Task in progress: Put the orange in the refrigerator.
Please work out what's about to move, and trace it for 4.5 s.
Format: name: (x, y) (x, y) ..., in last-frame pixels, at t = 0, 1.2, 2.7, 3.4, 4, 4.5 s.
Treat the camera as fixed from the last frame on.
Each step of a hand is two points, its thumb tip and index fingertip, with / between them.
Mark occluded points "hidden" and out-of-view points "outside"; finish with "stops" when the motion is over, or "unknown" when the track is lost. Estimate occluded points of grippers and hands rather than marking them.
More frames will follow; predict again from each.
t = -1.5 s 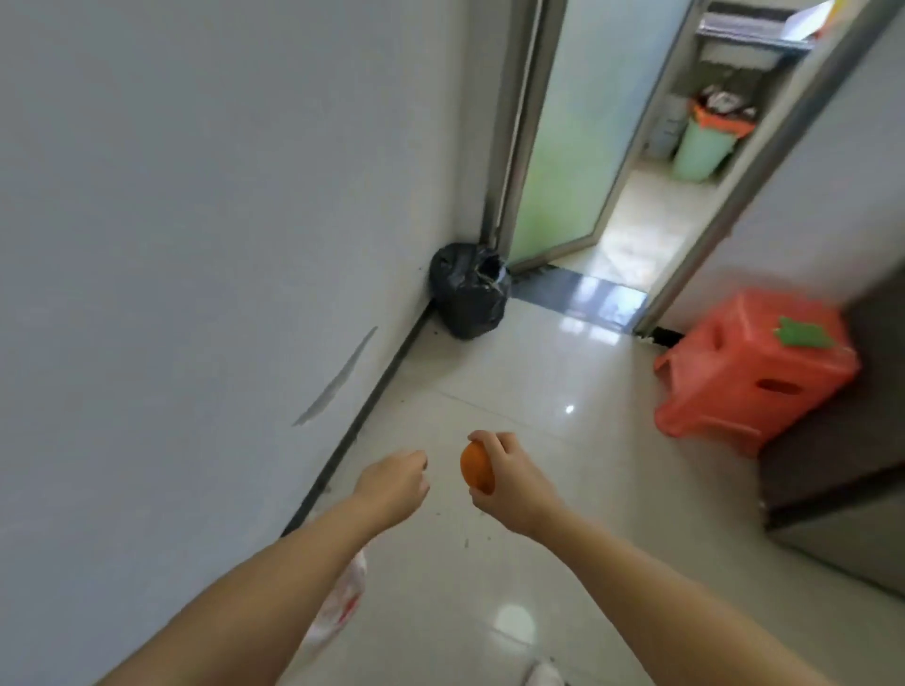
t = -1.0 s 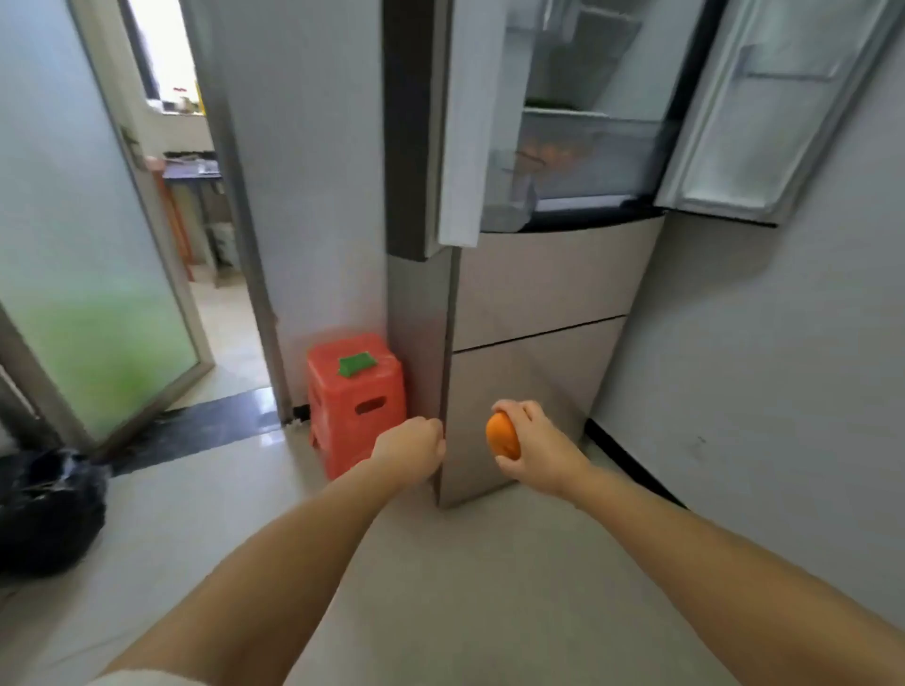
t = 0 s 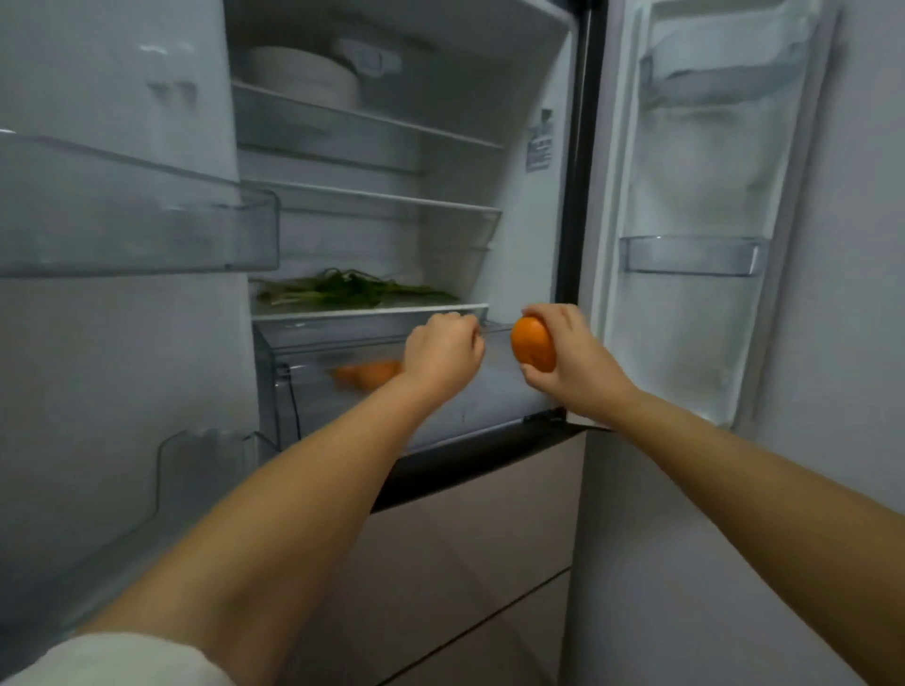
orange: (533, 342) (304, 384) (350, 350) hidden hidden hidden
clear refrigerator drawer: (403, 385) (403, 385) (408, 357) (397, 347) (412, 354) (412, 354)
left hand: (476, 331)/(472, 337) (317, 344)/(298, 354) (379, 304)/(355, 289) (355, 305)/(336, 285) (421, 448)/(422, 476) outside
right hand: (518, 368)/(523, 310) (319, 394)/(290, 393) (422, 302)/(414, 282) (416, 317)/(409, 305) (455, 434)/(439, 423) outside

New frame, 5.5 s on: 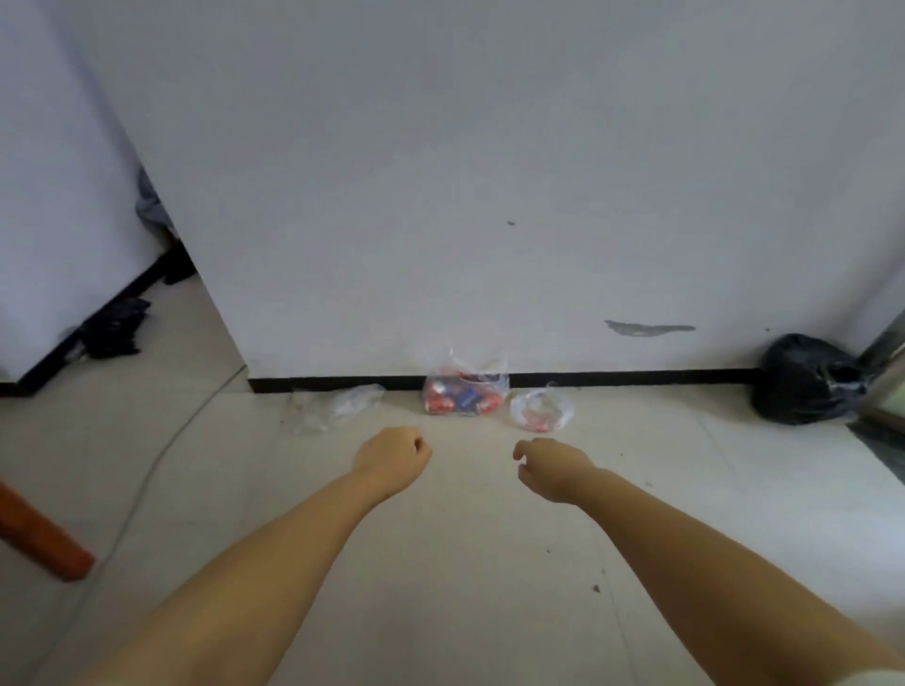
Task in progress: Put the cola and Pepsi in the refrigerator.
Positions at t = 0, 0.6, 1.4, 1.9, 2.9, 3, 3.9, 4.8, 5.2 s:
clear plastic shopping bag: (465, 389) (465, 389) (465, 389) (462, 394) (459, 395) (458, 392) (461, 415) (461, 404) (465, 405)
left hand: (418, 444)/(406, 459) (456, 317)/(450, 331) (461, 328)/(459, 338) (446, 404)/(450, 403) (434, 380)/(432, 381) (435, 381)/(433, 386) (438, 396)/(434, 404) (429, 405)/(434, 407) (434, 426)/(439, 416)
right hand: (520, 465)/(517, 452) (520, 324)/(516, 327) (496, 325)/(493, 330) (481, 412)/(477, 413) (484, 382)/(485, 384) (471, 381)/(466, 379) (462, 399)/(463, 397) (488, 399)/(488, 396) (456, 412)/(452, 402)

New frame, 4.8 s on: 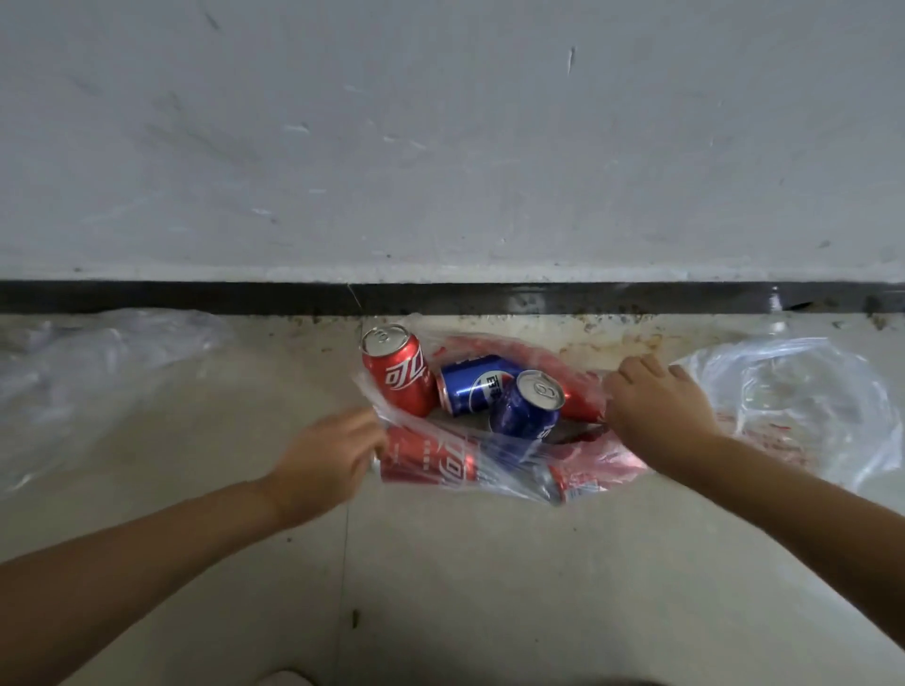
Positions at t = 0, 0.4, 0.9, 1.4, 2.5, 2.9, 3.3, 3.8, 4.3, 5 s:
clear plastic shopping bag: (502, 431) (514, 422) (495, 439) (522, 438) (538, 444) (538, 437) (537, 429) (523, 426) (509, 447) (509, 447)
red Coca-Cola can: (397, 371) (397, 371) (397, 371) (397, 371) (397, 371) (397, 371) (397, 371) (397, 371) (397, 371) (280, 533)
red Coca-Cola can: (427, 458) (427, 458) (427, 458) (427, 458) (427, 458) (427, 458) (427, 458) (427, 458) (427, 458) (458, 471)
left hand: (368, 444)/(387, 451) (395, 488)/(413, 439) (309, 516)/(369, 477) (530, 513)/(566, 479) (591, 369)/(599, 357) (565, 378)/(591, 353) (545, 334)/(537, 335) (504, 357)/(503, 334) (366, 346)/(354, 350) (327, 492)/(277, 492)
right hand: (606, 402)/(603, 380) (481, 472)/(465, 410) (540, 534)/(496, 504) (637, 466)/(623, 471) (612, 413)/(629, 374) (627, 391)/(609, 360) (618, 383)/(606, 376) (617, 361)/(622, 342) (573, 319)/(557, 310) (476, 487)/(462, 432)

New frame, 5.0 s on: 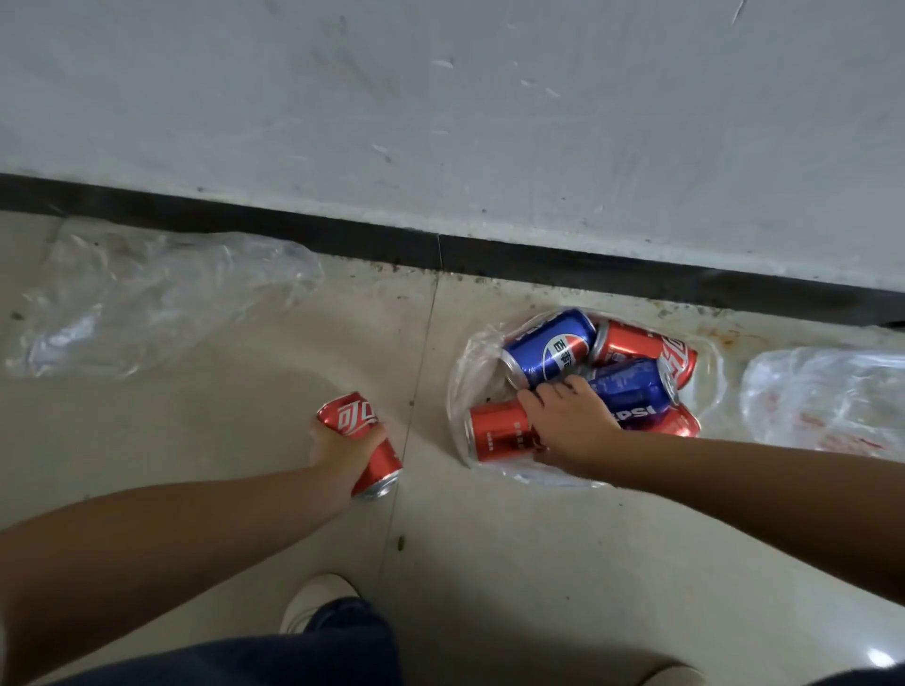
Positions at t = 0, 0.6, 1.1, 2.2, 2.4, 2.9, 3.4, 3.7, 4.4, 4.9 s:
red Coca-Cola can: (359, 444) (453, 318) hidden hidden hidden hidden hidden hidden hidden hidden
red Coca-Cola can: (512, 430) (548, 350) outside hidden hidden hidden hidden hidden hidden hidden
left hand: (389, 426)/(342, 420) (455, 349)/(436, 314) (663, 249)/(547, 225) unknown
right hand: (529, 447)/(522, 394) (572, 328)/(553, 303) (884, 201)/(810, 236) unknown

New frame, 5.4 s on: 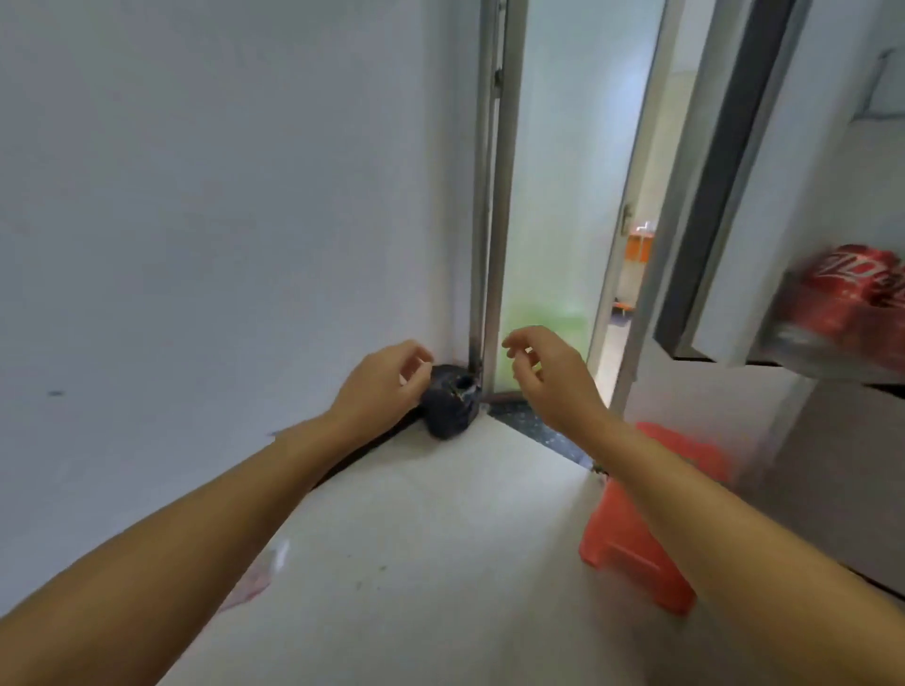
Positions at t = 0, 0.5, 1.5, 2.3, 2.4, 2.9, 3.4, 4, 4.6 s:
blue Pepsi can: hidden (100, 660) (100, 660) (107, 643) (110, 644) (89, 662) (56, 583) (145, 471) outside
blue Pepsi can: hidden (136, 642) (136, 642) (131, 641) (128, 641) (120, 633) (102, 558) (161, 476) outside
left hand: (426, 366)/(431, 363) (61, 510)/(74, 508) (7, 620)/(17, 622) (105, 652)/(102, 642) (111, 650)/(100, 641) (101, 648)/(85, 651) (66, 575)/(56, 567) (144, 478)/(158, 455) outside/(486, 675)
right hand: (518, 352)/(505, 346) (223, 462)/(217, 467) (107, 571)/(99, 583) (133, 634)/(142, 636) (126, 634)/(137, 636) (104, 635)/(130, 620) (84, 566)/(116, 545) (152, 476)/(194, 461) outside

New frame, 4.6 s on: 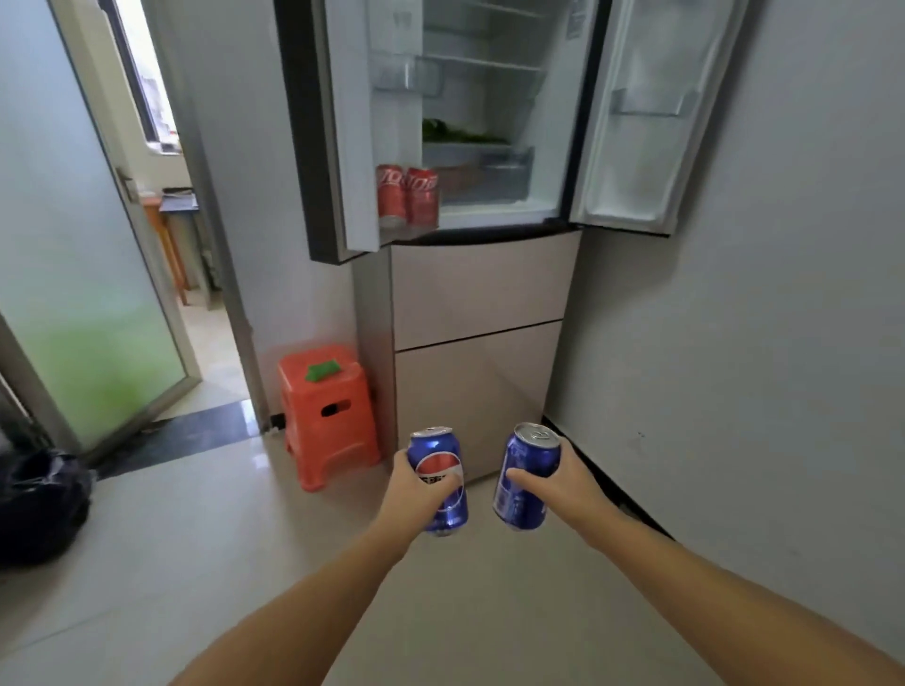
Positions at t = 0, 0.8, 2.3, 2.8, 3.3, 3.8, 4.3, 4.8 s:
blue Pepsi can: (438, 480) (430, 17) (400, 40) (400, 40) hidden hidden hidden hidden
blue Pepsi can: (526, 475) (493, 26) (443, 47) (443, 47) hidden hidden hidden hidden
left hand: (463, 477)/(433, 454) (456, 20)/outside (420, 104)/(399, 53) (290, 177)/(245, 129) outside unknown
right hand: (507, 479)/(528, 439) (471, 24)/outside (434, 75)/(447, 44) (368, 143)/(375, 139) outside outside outside outside

